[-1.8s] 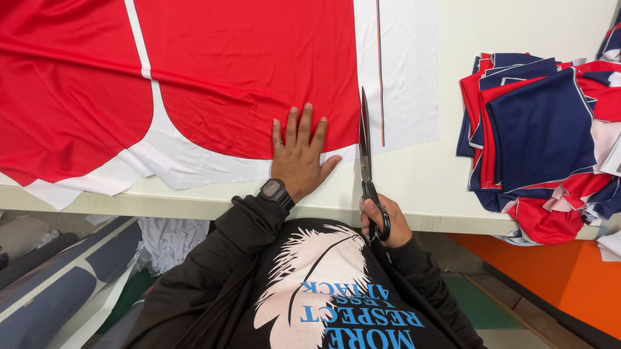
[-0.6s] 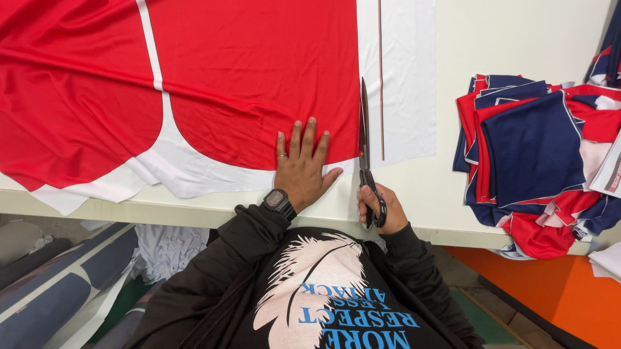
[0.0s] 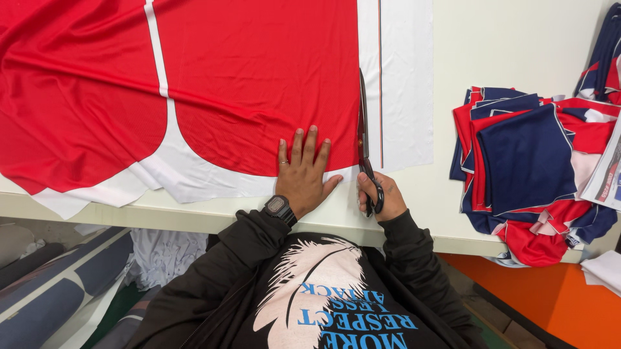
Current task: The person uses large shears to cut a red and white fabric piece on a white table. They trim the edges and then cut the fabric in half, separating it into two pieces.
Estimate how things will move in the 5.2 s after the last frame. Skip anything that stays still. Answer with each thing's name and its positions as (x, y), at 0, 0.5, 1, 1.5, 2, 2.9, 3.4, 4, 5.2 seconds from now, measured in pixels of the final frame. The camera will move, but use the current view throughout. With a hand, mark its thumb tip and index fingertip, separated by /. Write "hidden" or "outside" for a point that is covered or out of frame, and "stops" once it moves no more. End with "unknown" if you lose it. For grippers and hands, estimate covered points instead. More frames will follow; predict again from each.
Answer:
large black-handled shears: (364, 148) (365, 124) (364, 120) (362, 103) (359, 85) (360, 62) (361, 42) (363, 23) (362, 3)
left hand: (340, 178)/(326, 140) (340, 176)/(326, 138) (340, 126)/(314, 83) (322, 109)/(301, 69) (323, 107)/(301, 67) stops
right hand: (362, 172)/(360, 191) (368, 145)/(361, 167) (372, 139)/(363, 160) (365, 122)/(360, 144) (364, 103)/(358, 129) (355, 78)/(358, 102) (364, 52)/(359, 83) (366, 28)/(361, 64) (365, 13)/(362, 42)

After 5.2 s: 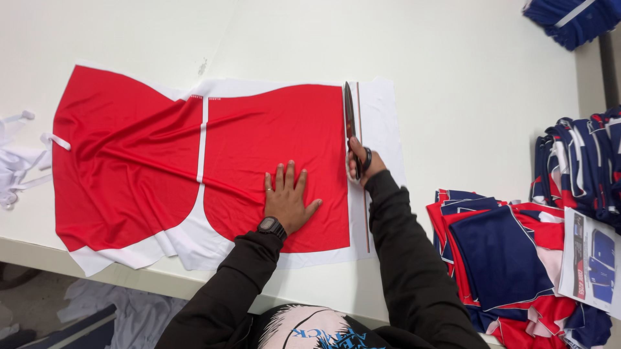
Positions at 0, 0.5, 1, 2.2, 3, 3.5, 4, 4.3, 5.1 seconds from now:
large black-handled shears: (350, 132) (406, 268) (389, 212) (396, 212) (409, 187) (388, 103) (370, 147) (380, 150) (385, 163)
red and white fabric piece: (202, 170) (202, 170) (202, 170) (318, 178) (295, 180) (295, 163) (285, 114) (296, 114) (302, 128)
white fabric strip with a thin stripe: (378, 155) (362, 167) (292, 285) hidden hidden hidden hidden hidden hidden
left hand: (319, 200)/(303, 168) (372, 242)/(374, 224) (227, 336)/(230, 328) (186, 262)/(157, 258) (219, 156)/(203, 141) (238, 115)/(218, 87) (214, 199)/(186, 182) (210, 208)/(184, 193) (211, 214)/(182, 199)
right hand: (352, 138)/(351, 156) (401, 311)/(391, 298) (376, 242)/(382, 241) (391, 240)/(411, 226) (403, 217)/(421, 202) (385, 132)/(402, 124) (370, 174)/(386, 160) (381, 179)/(396, 163) (381, 189)/(400, 179)

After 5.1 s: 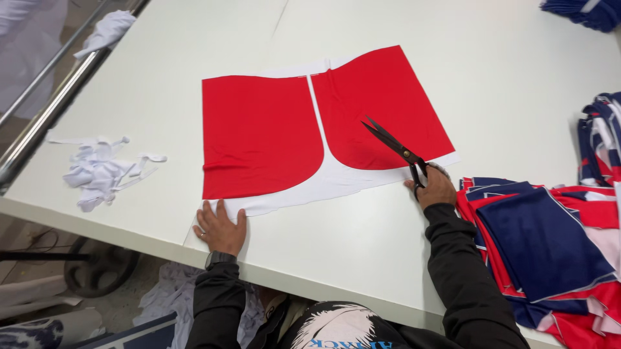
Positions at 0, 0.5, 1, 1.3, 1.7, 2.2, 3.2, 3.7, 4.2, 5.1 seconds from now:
large black-handled shears: (407, 155) (408, 160) (447, 147) (421, 169) (445, 229) (447, 223) (391, 255) (380, 333) (370, 327) (372, 328)
red and white fabric piece: (321, 132) (325, 132) (334, 157) (329, 162) (322, 165) (317, 104) (329, 152) (336, 197) stops
left hand: (243, 212)/(220, 200) (245, 213)/(227, 199) (326, 253)/(336, 233) (320, 146)/(321, 130) (365, 96)/(365, 77) (278, 54)/(261, 28) (325, 286)/(323, 264) (314, 291)/(309, 271) (317, 290)/(314, 277) (319, 292)/(315, 281)
right hand: (405, 182)/(426, 171) (407, 188)/(427, 175) (427, 177)/(453, 169) (413, 195)/(433, 181) (416, 237)/(439, 226) (421, 246)/(450, 233) (401, 299)/(398, 291) outside outside outside

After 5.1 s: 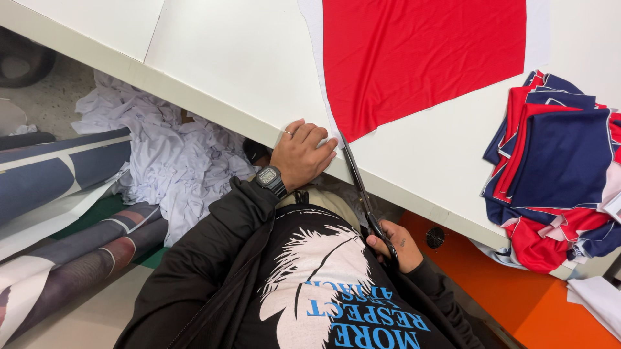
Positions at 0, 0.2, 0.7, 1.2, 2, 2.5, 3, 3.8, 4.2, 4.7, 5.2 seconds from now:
large black-handled shears: (364, 199) (365, 200) (362, 188) (358, 187) (356, 184) (356, 180) (351, 172) (351, 170) (343, 166) (341, 165) (339, 161)
red and white fabric piece: (417, 48) (417, 48) (417, 48) (417, 48) (417, 48) (417, 48) (417, 48) (417, 48) (410, 19) stops
right hand: (368, 237)/(372, 241) (369, 237)/(374, 241) (368, 226)/(374, 232) (362, 222)/(368, 229) (359, 219)/(364, 226) (363, 216)/(366, 225) (356, 203)/(361, 216) (355, 201)/(357, 212) (354, 198)/(352, 210) (342, 198)/(344, 208) (338, 197)/(341, 206)

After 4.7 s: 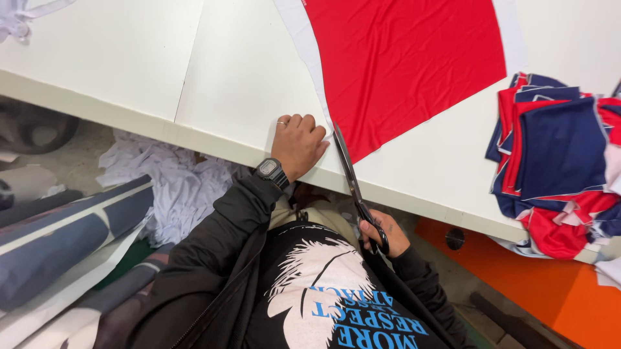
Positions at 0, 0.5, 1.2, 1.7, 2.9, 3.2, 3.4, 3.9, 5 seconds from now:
large black-handled shears: (354, 189) (352, 186) (352, 188) (351, 181) (352, 177) (351, 176) (353, 176) (351, 167) (352, 159)
left hand: (325, 144)/(318, 137) (323, 149)/(316, 148) (324, 149)/(321, 142) (323, 150)/(317, 152) (317, 153)/(311, 154) (317, 154)/(312, 154) (317, 155)/(312, 155) (318, 156)/(314, 156) (316, 160)/(312, 159)
right hand: (361, 221)/(362, 229) (356, 220)/(359, 227) (354, 222)/(359, 231) (355, 213)/(356, 223) (352, 208)/(354, 220) (351, 209)/(353, 220) (355, 207)/(354, 219) (352, 199)/(351, 211) (354, 186)/(353, 202)

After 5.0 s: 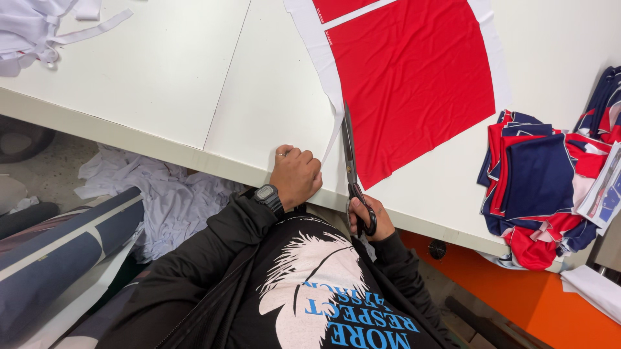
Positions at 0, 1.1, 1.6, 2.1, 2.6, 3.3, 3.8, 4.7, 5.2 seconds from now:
large black-handled shears: (351, 170) (348, 168) (349, 169) (348, 164) (348, 156) (347, 152) (348, 151) (352, 133) (352, 137)
red and white fabric piece: (403, 70) (403, 69) (402, 49) stops
left hand: (318, 173)/(314, 171) (320, 175)/(315, 172) (328, 153)/(329, 132) (324, 112)/(339, 83) (321, 126)/(330, 102) (321, 128)/(331, 105) (322, 129)/(330, 106) (322, 131)/(329, 110) (323, 131)/(330, 112)
right hand: (354, 197)/(352, 212) (350, 195)/(348, 209) (351, 195)/(348, 209) (351, 193)/(347, 207) (348, 183)/(347, 199) (348, 178)/(348, 195) (347, 180)/(349, 195) (357, 162)/(358, 176) (355, 163)/(356, 178)

